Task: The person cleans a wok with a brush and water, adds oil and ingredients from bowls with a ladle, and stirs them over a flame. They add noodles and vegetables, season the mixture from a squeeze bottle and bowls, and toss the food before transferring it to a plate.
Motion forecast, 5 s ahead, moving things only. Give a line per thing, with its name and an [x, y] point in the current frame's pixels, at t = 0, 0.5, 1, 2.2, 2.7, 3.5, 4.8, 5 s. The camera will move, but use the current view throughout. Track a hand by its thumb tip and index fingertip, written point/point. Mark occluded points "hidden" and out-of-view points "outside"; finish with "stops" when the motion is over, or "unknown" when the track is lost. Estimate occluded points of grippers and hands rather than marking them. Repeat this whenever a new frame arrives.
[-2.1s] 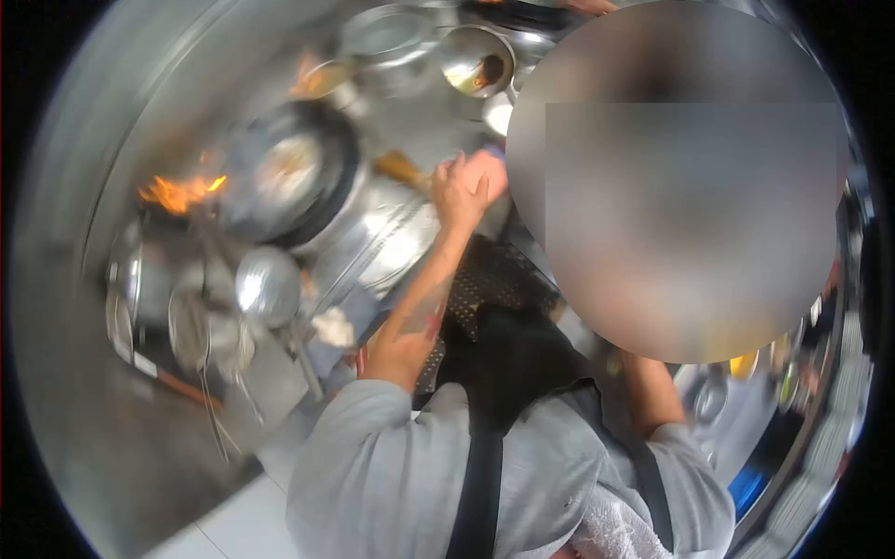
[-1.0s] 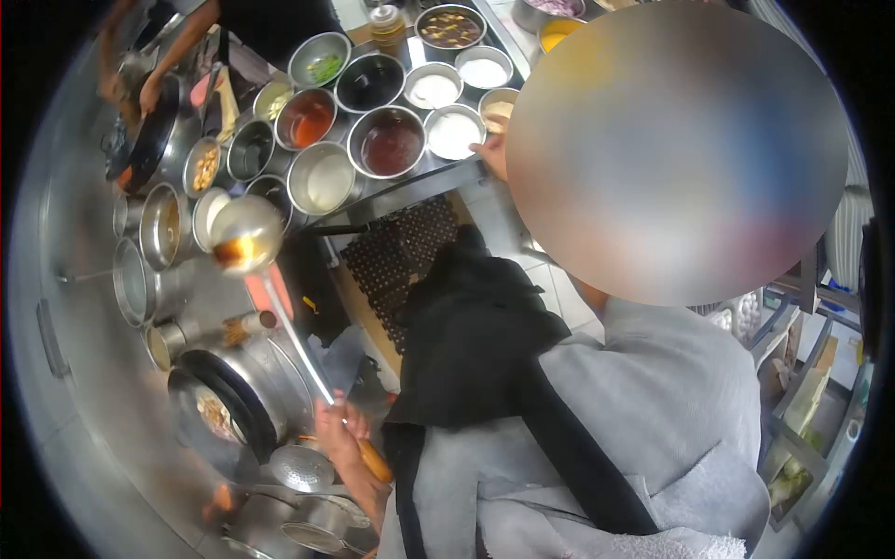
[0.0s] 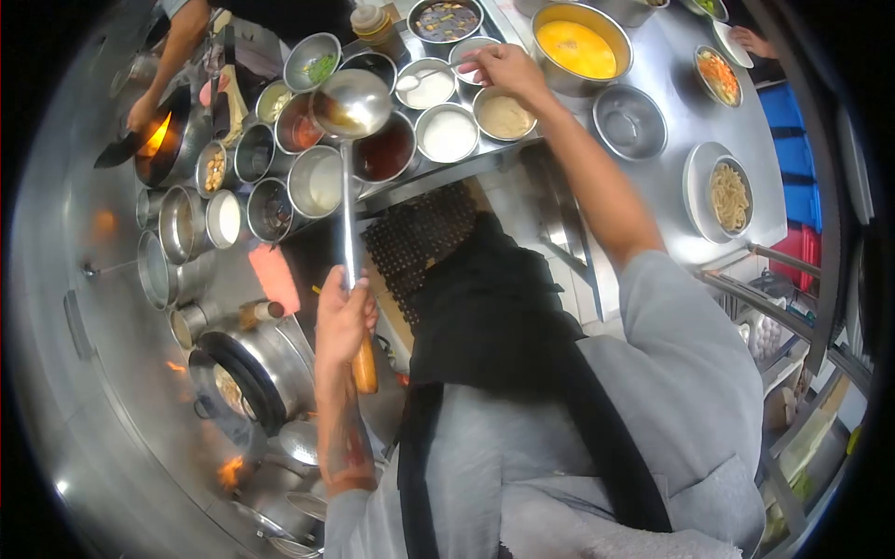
long steel ladle with wooden handle: [348, 196] [382, 293] [421, 277] [458, 70] [717, 145] [177, 397] [218, 415] [220, 418]
squeeze bottle with yellow label: [373, 24] [373, 24] [373, 24] [373, 24] [378, 16] [293, 450] [246, 492] [249, 498]
small metal spoon: [424, 75] [464, 142] [528, 116] [509, 126] stops
left hand: [368, 276]/[366, 274] [377, 405]/[380, 394] [399, 392]/[402, 382] [466, 196]/[468, 187] [405, 22]/[359, 18] [307, 448]/[282, 446] [245, 488]/[238, 489] [249, 495]/[242, 497]
right hand: [477, 54]/[464, 64] [494, 126]/[484, 136] [552, 104]/[553, 104] [494, 228]/[478, 228] [695, 297]/[696, 265] [232, 386]/[208, 373] [241, 405]/[241, 395] [243, 408]/[243, 398]

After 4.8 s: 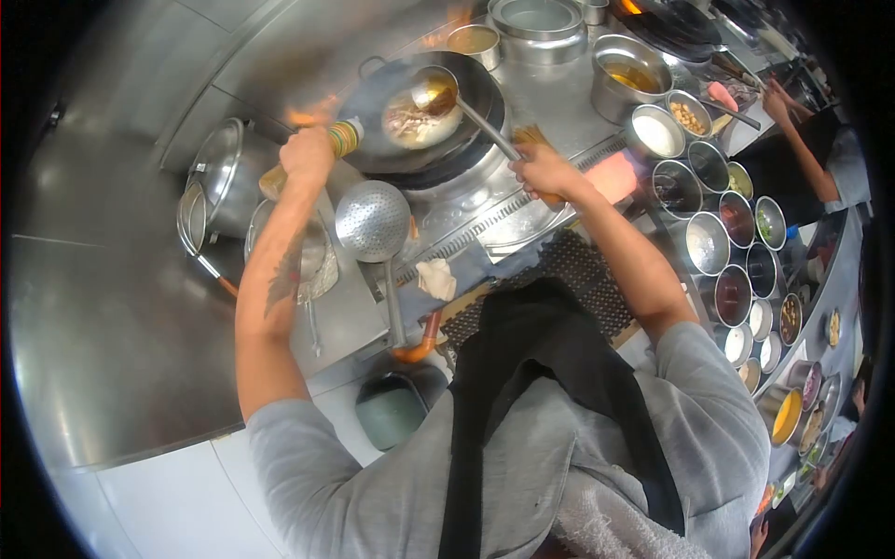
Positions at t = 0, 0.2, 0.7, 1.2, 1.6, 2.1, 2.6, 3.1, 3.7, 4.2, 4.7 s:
long steel ladle with wooden handle: [473, 116] [466, 119] [429, 129] [613, 111] [762, 345] [790, 328] [788, 329] [796, 322] [450, 93] [449, 94] [456, 89]
squeeze bottle with yellow label: [316, 154] [310, 161] [302, 206] [556, 142] [819, 284] [802, 292] stops
left hand: [328, 153]/[319, 140] [320, 162]/[310, 149] [309, 220]/[294, 212] [585, 180]/[564, 141] [815, 301]/[820, 274] [802, 369]/[819, 340] [676, 293]/[682, 268] [603, 248]/[601, 217] [464, 140]/[456, 144] stops
right hand: [512, 163]/[511, 158] [508, 165]/[507, 160] [483, 157]/[485, 156] [591, 190]/[562, 182] [705, 383]/[703, 361] [728, 388]/[732, 380] [745, 379]/[744, 379] [751, 379]/[751, 374] [509, 138]/[514, 130] [492, 124]/[491, 127] [524, 149]/[519, 126]

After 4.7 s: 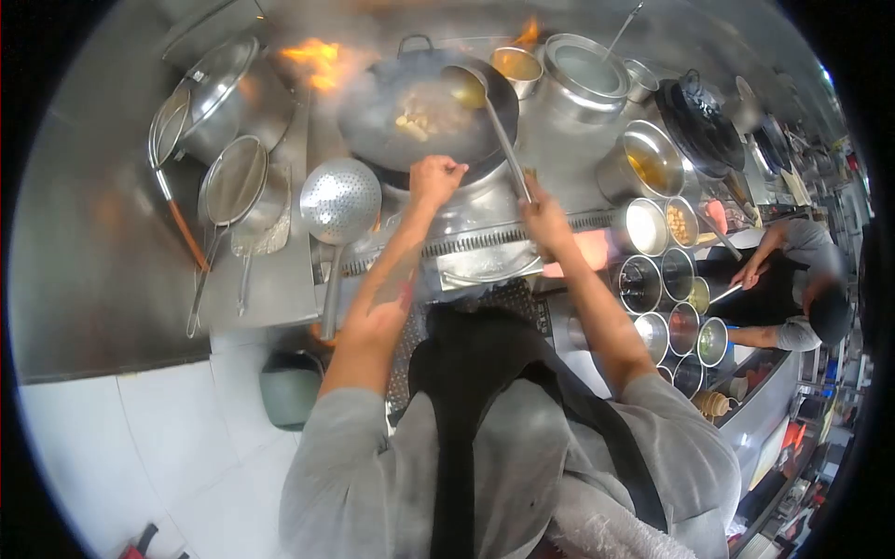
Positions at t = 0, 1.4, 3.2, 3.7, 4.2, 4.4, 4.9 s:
long steel ladle with wooden handle: [495, 123] [592, 57] [589, 317] [589, 317] [589, 317] [589, 317] [575, 225]
steel noodle bowl: hidden hidden hidden outside [617, 443] [542, 310] [380, 80]
portion of noodles: hidden hidden hidden outside [620, 397] [533, 265] [436, 116]
left hand: [469, 167]/[457, 169] [289, 272]/[275, 266] [555, 455]/[562, 447] [578, 472]/[587, 462] [585, 413]/[607, 394] [501, 271]/[511, 261] [399, 88]/[406, 50]
right hand: [524, 202]/[529, 177] [601, 56]/[604, 57] [629, 497]/[634, 492] outside [607, 454]/[613, 446] [575, 342]/[565, 329] [573, 304]/[580, 305]

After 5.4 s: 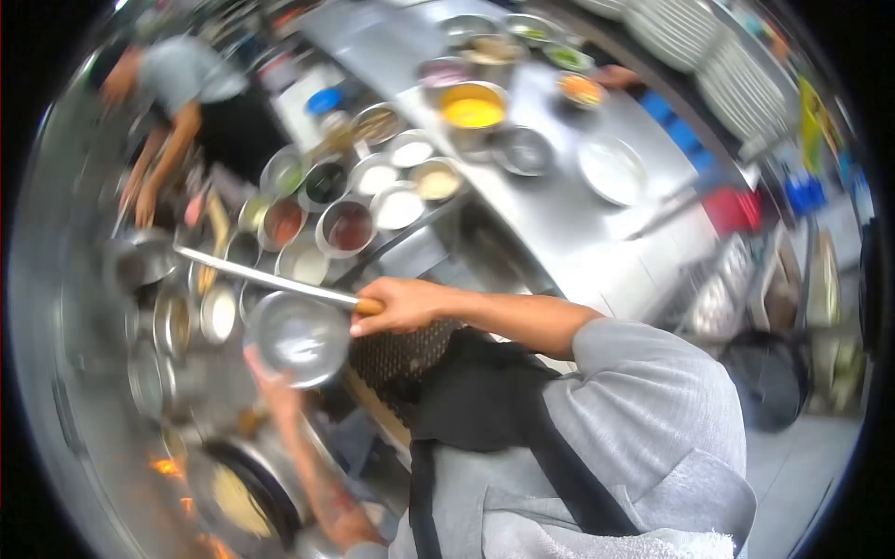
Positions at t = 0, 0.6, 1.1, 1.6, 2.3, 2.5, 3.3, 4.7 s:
long steel ladle with wooden handle: [231, 268] [539, 92] [233, 149] [205, 493] [215, 481] [202, 476] [228, 470] [271, 372]
steel noodle bowl: [298, 338] [532, 144] [540, 106] stops
white cloth: hidden hidden hidden [361, 522] hidden hidden hidden [357, 319]
portion of noodles: [240, 502] [240, 502] [240, 502] [240, 502] hidden hidden [220, 531] [242, 510]
left hand: [291, 376]/[289, 367] [534, 154]/[535, 150] [440, 369]/[449, 369] [345, 526]/[364, 543] [258, 522]/[256, 510] [256, 517]/[253, 511] [268, 510]/[267, 505] [310, 353]/[334, 308]
right hand: [359, 335]/[366, 327] [614, 232]/[615, 234] [444, 286]/[445, 280] [223, 480]/[226, 472] [211, 478]/[203, 484] [198, 461]/[191, 471] [234, 480]/[216, 481] [352, 288]/[346, 284]

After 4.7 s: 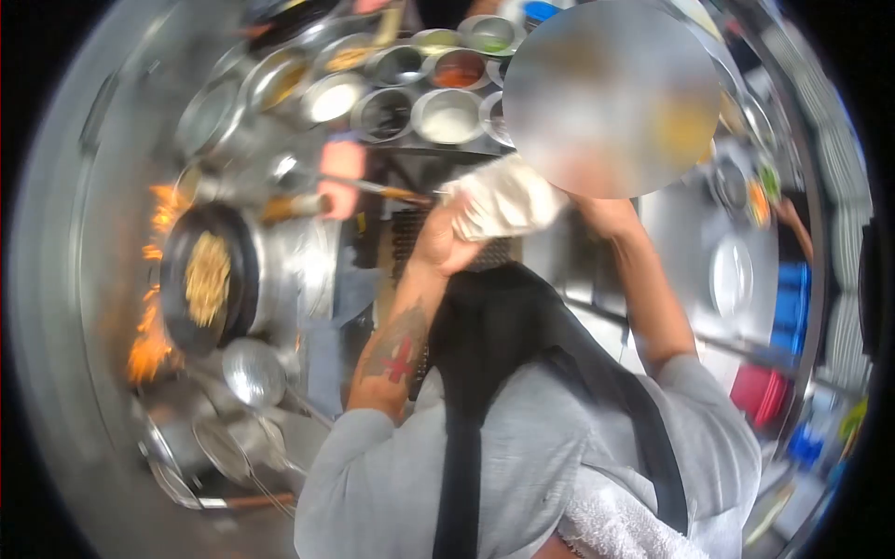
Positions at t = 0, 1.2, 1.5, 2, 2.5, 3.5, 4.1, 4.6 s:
steel vegetable bowl: [757, 203] [773, 223] [777, 228] [280, 241] [175, 283] [425, 152] [764, 222] [764, 222]
white cloth: [501, 198] [484, 280] [453, 286] [331, 367] [321, 467] [348, 366] [571, 294] [581, 288]
white plate: [731, 277] [731, 277] [731, 277] [731, 277] [731, 277] [731, 277] [731, 277] [712, 256]
portion of chopped vegetables: [757, 203] [772, 223] [777, 229] [288, 230] [187, 291] [204, 270] stops
left hand: [447, 191]/[496, 173] [490, 273]/[484, 250] [451, 274]/[450, 246] [326, 371]/[338, 329] [316, 471]/[313, 442] [362, 377]/[365, 334] [582, 300]/[583, 267] [589, 293]/[593, 264]
right hand: [547, 174]/[539, 165] [749, 217]/[757, 221] [775, 243]/[773, 254] [308, 219]/[310, 220] [189, 284]/[187, 276] [473, 132]/[485, 125] [768, 251]/[761, 249] [734, 265]/[734, 264]

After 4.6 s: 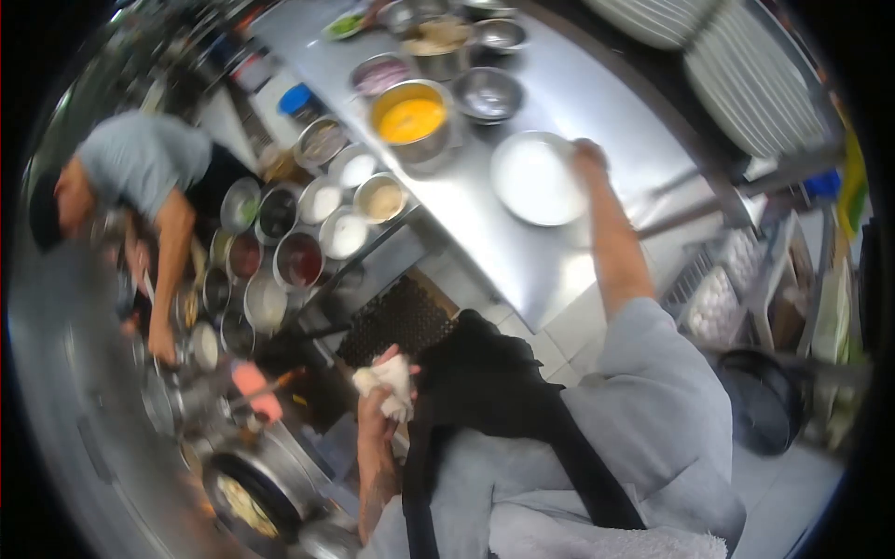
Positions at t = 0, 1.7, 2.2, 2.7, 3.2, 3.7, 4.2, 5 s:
long steel ladle with wooden handle: [256, 394] [167, 408] [165, 389] [147, 451] [162, 403] [166, 397] [210, 473] [217, 492]
white cloth: [387, 386] [321, 521] [307, 532] [323, 556] [311, 548] [288, 513] [262, 512] [262, 520]
left hand: [389, 390]/[393, 349] [318, 529]/[311, 514] [305, 541]/[299, 525] outside/[314, 549] [310, 557]/[303, 541] [285, 524]/[279, 507] [257, 521]/[255, 512] [259, 525]/[255, 521]
right hand: [581, 148]/[582, 145] [173, 421]/[175, 421] [182, 405]/[184, 396] [157, 459]/[158, 463] [159, 420]/[164, 422] [187, 407]/[186, 398] [216, 467]/[212, 458] [179, 490]/[185, 500]

